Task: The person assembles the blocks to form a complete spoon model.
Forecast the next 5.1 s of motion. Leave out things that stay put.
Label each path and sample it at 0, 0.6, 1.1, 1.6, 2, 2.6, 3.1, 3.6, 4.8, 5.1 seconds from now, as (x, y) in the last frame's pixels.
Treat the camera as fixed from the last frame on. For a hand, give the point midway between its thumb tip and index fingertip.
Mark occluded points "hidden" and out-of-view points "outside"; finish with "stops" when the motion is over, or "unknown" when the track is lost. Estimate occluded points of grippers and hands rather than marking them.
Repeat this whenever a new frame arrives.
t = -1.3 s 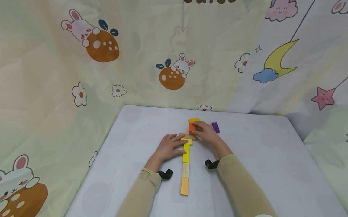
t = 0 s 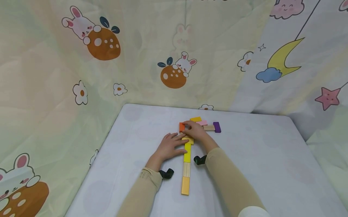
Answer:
purple block: (217, 127) (217, 127) (217, 127) (217, 127) (217, 127) (217, 127) (217, 127) (218, 126) (200, 124) (195, 126)
right hand: (183, 127) (184, 127) (189, 126) (212, 124) (221, 127) (220, 127) (220, 127) (221, 125) (201, 125) (196, 126)

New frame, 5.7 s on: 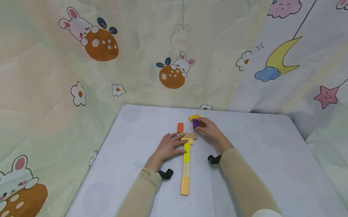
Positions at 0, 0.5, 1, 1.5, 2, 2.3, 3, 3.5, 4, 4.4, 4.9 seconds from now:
plain wooden block: hidden hidden hidden hidden hidden hidden (213, 127) (213, 127) (213, 127) (213, 127) (206, 124)
right hand: (197, 124) (197, 127) (197, 129) (198, 129) (200, 129) (209, 127) (217, 128) (217, 129) (217, 129) (218, 128) (211, 125)

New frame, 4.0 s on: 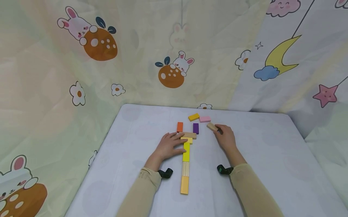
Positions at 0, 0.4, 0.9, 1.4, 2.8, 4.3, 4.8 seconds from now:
plain wooden block: (213, 127) (213, 126) (206, 123) (195, 125) (188, 129) stops
right hand: (217, 128) (217, 128) (211, 125) (199, 125) (191, 129) (196, 127) (196, 127)

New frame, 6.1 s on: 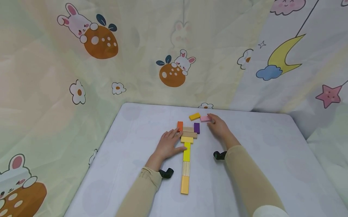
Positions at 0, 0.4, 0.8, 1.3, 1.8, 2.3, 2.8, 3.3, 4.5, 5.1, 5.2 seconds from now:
pink block: (205, 118) (206, 119) (205, 119) (205, 120) (196, 119) (191, 122) (189, 123) stops
right hand: (210, 118) (210, 119) (210, 119) (210, 119) (201, 119) (194, 122) (192, 123) (192, 124) (201, 114) stops

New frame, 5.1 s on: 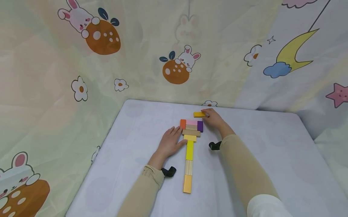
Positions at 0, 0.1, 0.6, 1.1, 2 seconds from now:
golden yellow block: (199, 115) (199, 114) (199, 114) (193, 116) (192, 118)
right hand: (203, 114) (204, 114) (203, 115) (197, 116) (201, 116)

